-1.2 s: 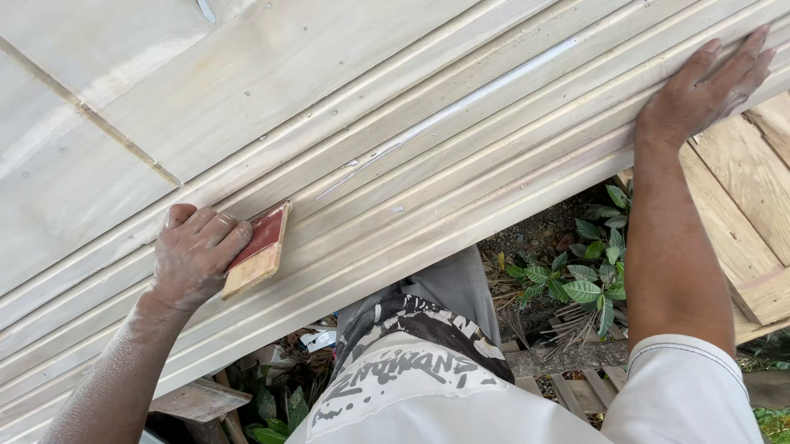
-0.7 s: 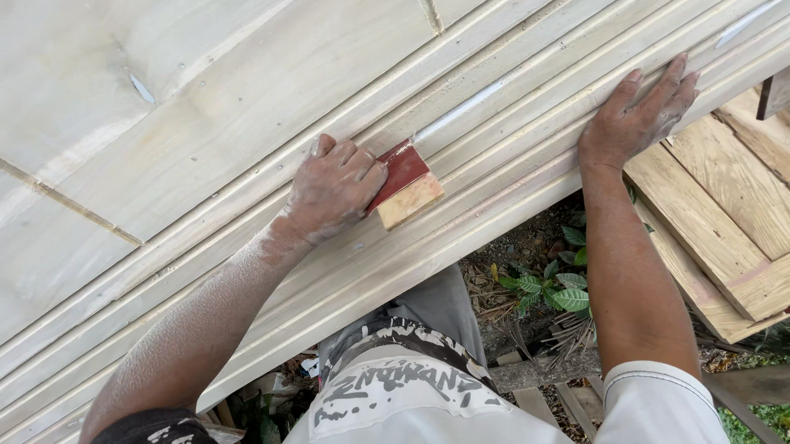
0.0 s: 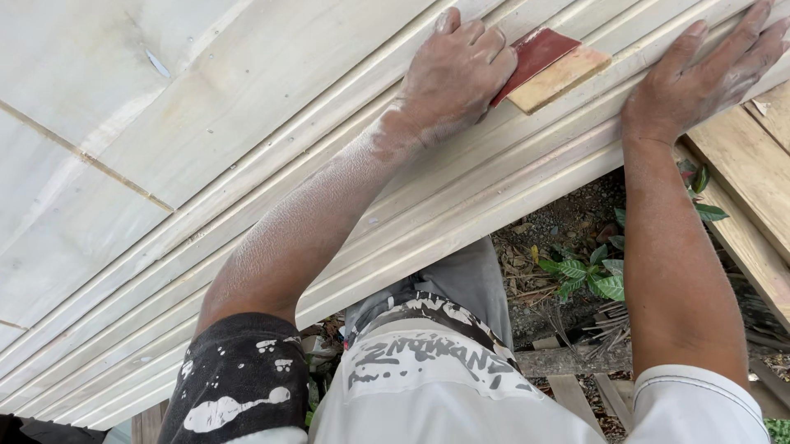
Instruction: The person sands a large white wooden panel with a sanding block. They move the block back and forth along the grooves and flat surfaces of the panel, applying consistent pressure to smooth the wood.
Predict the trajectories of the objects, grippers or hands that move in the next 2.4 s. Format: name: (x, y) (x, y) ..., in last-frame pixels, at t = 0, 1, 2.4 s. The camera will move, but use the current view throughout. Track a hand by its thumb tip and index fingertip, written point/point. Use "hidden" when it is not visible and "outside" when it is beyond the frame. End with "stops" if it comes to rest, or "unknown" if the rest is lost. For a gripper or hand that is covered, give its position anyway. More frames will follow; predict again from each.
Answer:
wooden sanding block with red sandpaper: (548, 70) (456, 115) (561, 39)
left hand: (500, 68)/(499, 59) (428, 120)/(431, 109) (508, 46)/(515, 38)
right hand: (695, 55)/(757, 27) (676, 50)/(731, 32) (661, 44)/(722, 31)

